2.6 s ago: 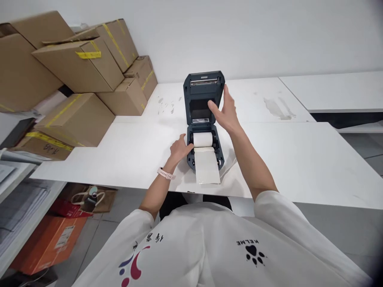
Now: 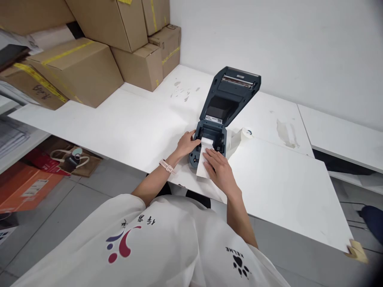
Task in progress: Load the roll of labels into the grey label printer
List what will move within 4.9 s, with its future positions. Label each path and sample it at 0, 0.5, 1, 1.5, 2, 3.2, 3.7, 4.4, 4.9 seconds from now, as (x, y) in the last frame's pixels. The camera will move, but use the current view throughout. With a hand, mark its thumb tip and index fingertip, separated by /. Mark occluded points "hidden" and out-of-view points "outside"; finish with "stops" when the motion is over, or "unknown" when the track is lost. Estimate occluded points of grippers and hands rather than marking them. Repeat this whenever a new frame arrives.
grey label printer: (215, 124) (216, 123) (216, 124) (212, 143) (211, 144) (216, 134) (218, 122) stops
small white label roll: (207, 143) (209, 144) (208, 143) (208, 143) (208, 143) (208, 143) (208, 143) (256, 155) (252, 157)
left hand: (199, 141)/(200, 132) (206, 140)/(203, 128) (203, 155)/(196, 140) (202, 144)/(195, 136) (196, 160)/(191, 160) (197, 139)/(195, 136) (196, 141)/(198, 132) stops
right hand: (206, 163)/(200, 153) (204, 169)/(199, 160) (258, 95)/(257, 81) (220, 155)/(215, 146) (219, 156)/(215, 147) (262, 101)/(267, 76) (215, 130)/(210, 130) (251, 158)/(253, 153) (243, 138)/(247, 129)

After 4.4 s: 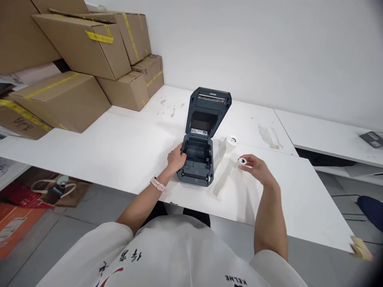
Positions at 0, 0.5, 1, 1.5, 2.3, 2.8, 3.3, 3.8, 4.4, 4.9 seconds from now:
grey label printer: (202, 136) (201, 136) (203, 129) (203, 133) (202, 133) (201, 137) (199, 156) stops
large white label roll: (231, 143) (232, 143) (202, 146) (196, 149) (197, 151) stops
left hand: (184, 155)/(187, 143) (183, 155)/(187, 144) (183, 155)/(187, 145) (184, 155)/(187, 144) (189, 157)/(185, 144) (186, 167)/(179, 153) unknown
right hand: (238, 166)/(240, 161) (228, 147)/(232, 138) (203, 155)/(200, 137) (193, 156)/(190, 145) (191, 178)/(189, 166) (248, 101)/(222, 102) (207, 167)/(221, 152) (206, 168)/(217, 157) (202, 161)/(220, 144) (219, 167)/(222, 154)

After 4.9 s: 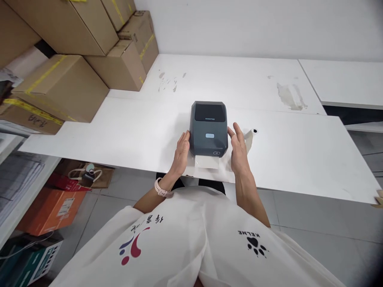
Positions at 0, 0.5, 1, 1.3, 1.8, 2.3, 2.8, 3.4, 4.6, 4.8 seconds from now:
grey label printer: (209, 128) (209, 128) (208, 130) (209, 109) (211, 102) stops
large white label roll: (206, 125) (206, 125) (206, 125) (206, 125) (206, 124) (236, 110) (243, 113) stops
small white label roll: (254, 132) (254, 132) (254, 132) (254, 132) (254, 132) (254, 132) (254, 132) (245, 121) (205, 128) (205, 128)
left hand: (187, 140)/(191, 131) (188, 146)/(188, 135) (189, 145)/(188, 131) (191, 117)/(189, 107) (192, 130)/(192, 121) (192, 130)/(192, 120) (192, 130)/(192, 120) (192, 130)/(192, 120) (201, 126)/(195, 115) (202, 126)/(195, 115)
right hand: (232, 136)/(234, 123) (224, 145)/(229, 132) (231, 143)/(232, 128) (240, 94)/(247, 74) (203, 118)/(203, 106) (231, 124)/(225, 99) (240, 118)/(243, 105) (236, 128)/(229, 120) (202, 165)/(202, 148) (203, 164)/(203, 148)

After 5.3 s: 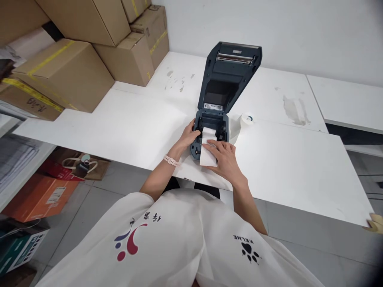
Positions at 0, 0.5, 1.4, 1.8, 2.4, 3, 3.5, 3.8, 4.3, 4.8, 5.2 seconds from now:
grey label printer: (217, 108) (217, 107) (218, 109) (213, 134) (213, 134) (213, 133) (215, 120) (216, 110) stops
small white label roll: (209, 133) (209, 132) (210, 133) (210, 133) (210, 133) (210, 133) (210, 133) (210, 133) (211, 129) (254, 138) (255, 140)
left hand: (200, 133)/(203, 118) (204, 130)/(202, 117) (194, 146)/(190, 135) unknown
right hand: (200, 164)/(203, 145) (201, 167)/(202, 149) (299, 52)/(254, 53) (222, 151)/(214, 138) (220, 152)/(217, 139) (213, 152)/(213, 142) (257, 82)/(286, 37) (232, 87)/(227, 76) (215, 137)/(211, 130) (251, 143)/(254, 130) (246, 122)/(247, 113)

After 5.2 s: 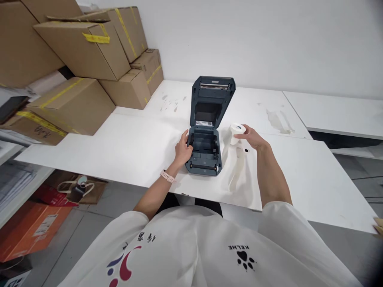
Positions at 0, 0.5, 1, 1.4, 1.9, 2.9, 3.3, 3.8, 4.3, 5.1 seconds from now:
grey label printer: (206, 126) (207, 124) (206, 126) (206, 127) (205, 130) (205, 148) (205, 148) (205, 148) (207, 146) (207, 126)
large white label roll: (238, 131) (202, 140) (201, 145) (202, 144) (202, 144) hidden hidden hidden hidden (202, 142)
left hand: (190, 149)/(188, 130) (190, 149)/(187, 131) (190, 148)/(188, 132) (193, 145)/(189, 134) (189, 141)/(184, 134) (190, 159)/(186, 153) (197, 175)/(191, 182) (185, 161)/(187, 160) (180, 148)/(188, 139) (189, 147)/(190, 143)
right hand: (234, 136)/(235, 128) (201, 148)/(198, 135) (199, 164)/(194, 155) (203, 164)/(198, 154) (247, 95)/(228, 88) (212, 159)/(223, 147) (212, 158)/(221, 146) (208, 155)/(223, 136) (232, 150)/(229, 136) (198, 149)/(196, 136)

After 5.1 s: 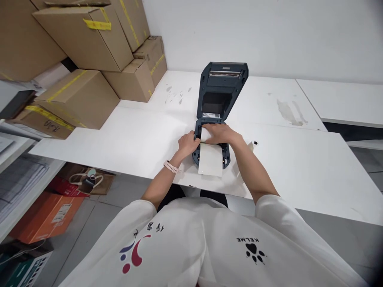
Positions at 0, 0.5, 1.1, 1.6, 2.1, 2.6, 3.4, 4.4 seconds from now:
grey label printer: (215, 116) (215, 116) (214, 117) (215, 116) (215, 116) (214, 116) (213, 131) (212, 140)
large white label roll: (209, 134) (255, 117) (244, 125) stops
small white label roll: (255, 143) (255, 143) (254, 144) (209, 130) (208, 138) (210, 140) (210, 140) hidden
left hand: (196, 139)/(196, 135) (195, 139)/(196, 134) (195, 139)/(196, 134) (196, 139)/(197, 134) (201, 137)/(201, 133) (205, 137)/(201, 130) (192, 136)/(186, 131) (201, 168)/(197, 171)
right hand: (205, 140)/(202, 128) (247, 129)/(249, 107) (252, 148)/(252, 135) (210, 132)/(204, 124) (209, 159)/(204, 150) (212, 163)/(208, 153) (253, 111)/(231, 105) (222, 150)/(215, 145)

